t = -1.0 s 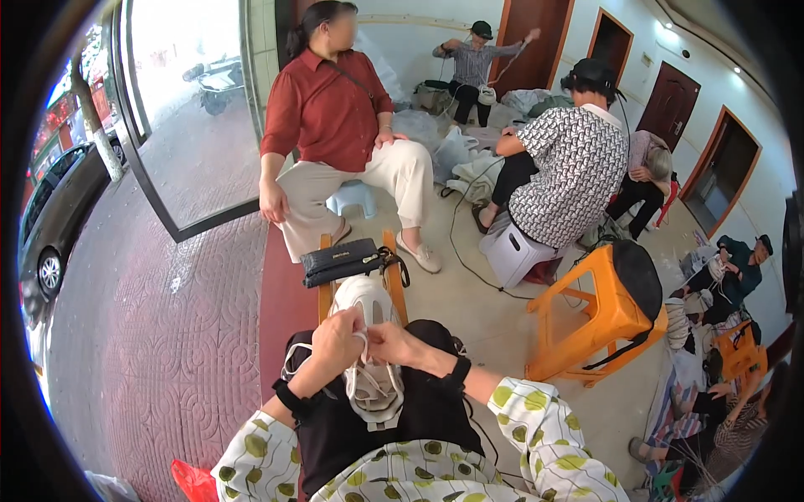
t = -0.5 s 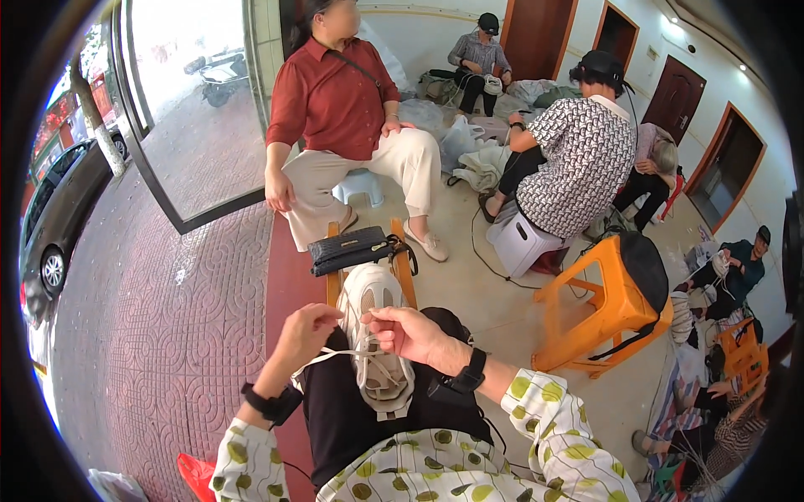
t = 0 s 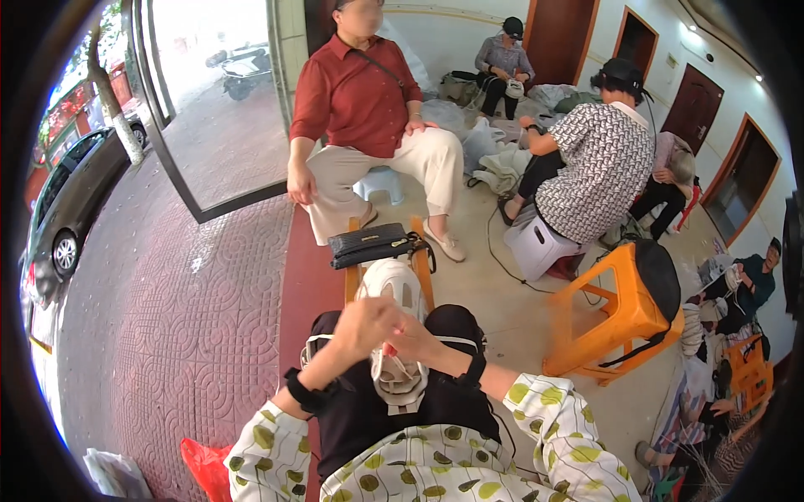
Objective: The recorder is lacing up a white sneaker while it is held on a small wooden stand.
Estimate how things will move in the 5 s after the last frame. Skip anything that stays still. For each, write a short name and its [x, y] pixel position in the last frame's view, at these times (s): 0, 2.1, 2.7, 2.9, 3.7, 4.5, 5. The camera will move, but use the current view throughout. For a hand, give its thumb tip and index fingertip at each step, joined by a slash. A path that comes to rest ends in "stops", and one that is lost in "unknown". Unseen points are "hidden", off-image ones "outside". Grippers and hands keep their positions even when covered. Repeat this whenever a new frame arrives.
white shoelace: [392, 336] [378, 334] [385, 325] [388, 324] [427, 335] [428, 331] [402, 327]
left hand: [386, 310]/[386, 318] [363, 353]/[362, 331] [390, 360]/[383, 328] [392, 359]/[383, 328] [403, 392]/[399, 374] [387, 345]/[391, 323] [392, 346]/[386, 344]
right hand: [376, 324]/[378, 334] [415, 338]/[406, 325] [412, 338]/[402, 324] [423, 324]/[415, 310] [511, 309]/[512, 309] [516, 309]/[512, 302] [430, 352]/[424, 335]

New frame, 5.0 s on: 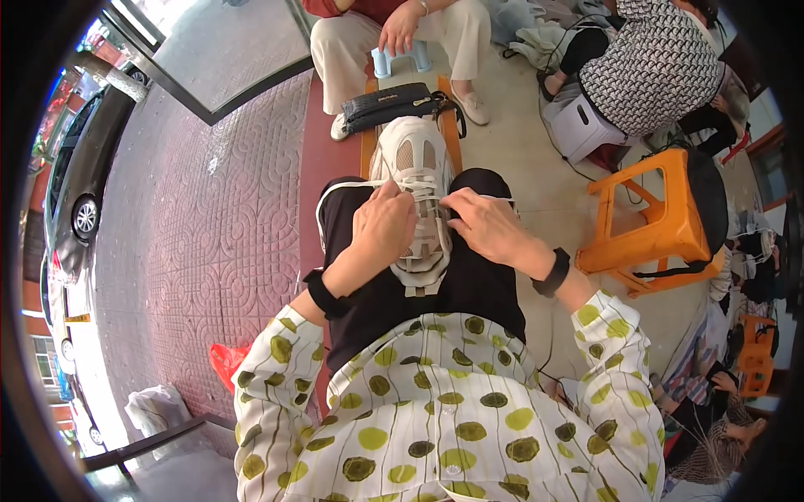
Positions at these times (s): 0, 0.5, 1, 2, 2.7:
white shoelace: [423, 193] [418, 197] [415, 198] [448, 196] [435, 206]
left hand: [411, 216]/[405, 213] [397, 215]/[385, 211] [346, 241]/[345, 238] [403, 202]/[395, 198] [415, 201]/[415, 201]
right hand: [455, 224]/[449, 204] [450, 210]/[453, 204] [463, 209]/[465, 206] [541, 189]/[540, 192] [476, 200]/[470, 187]

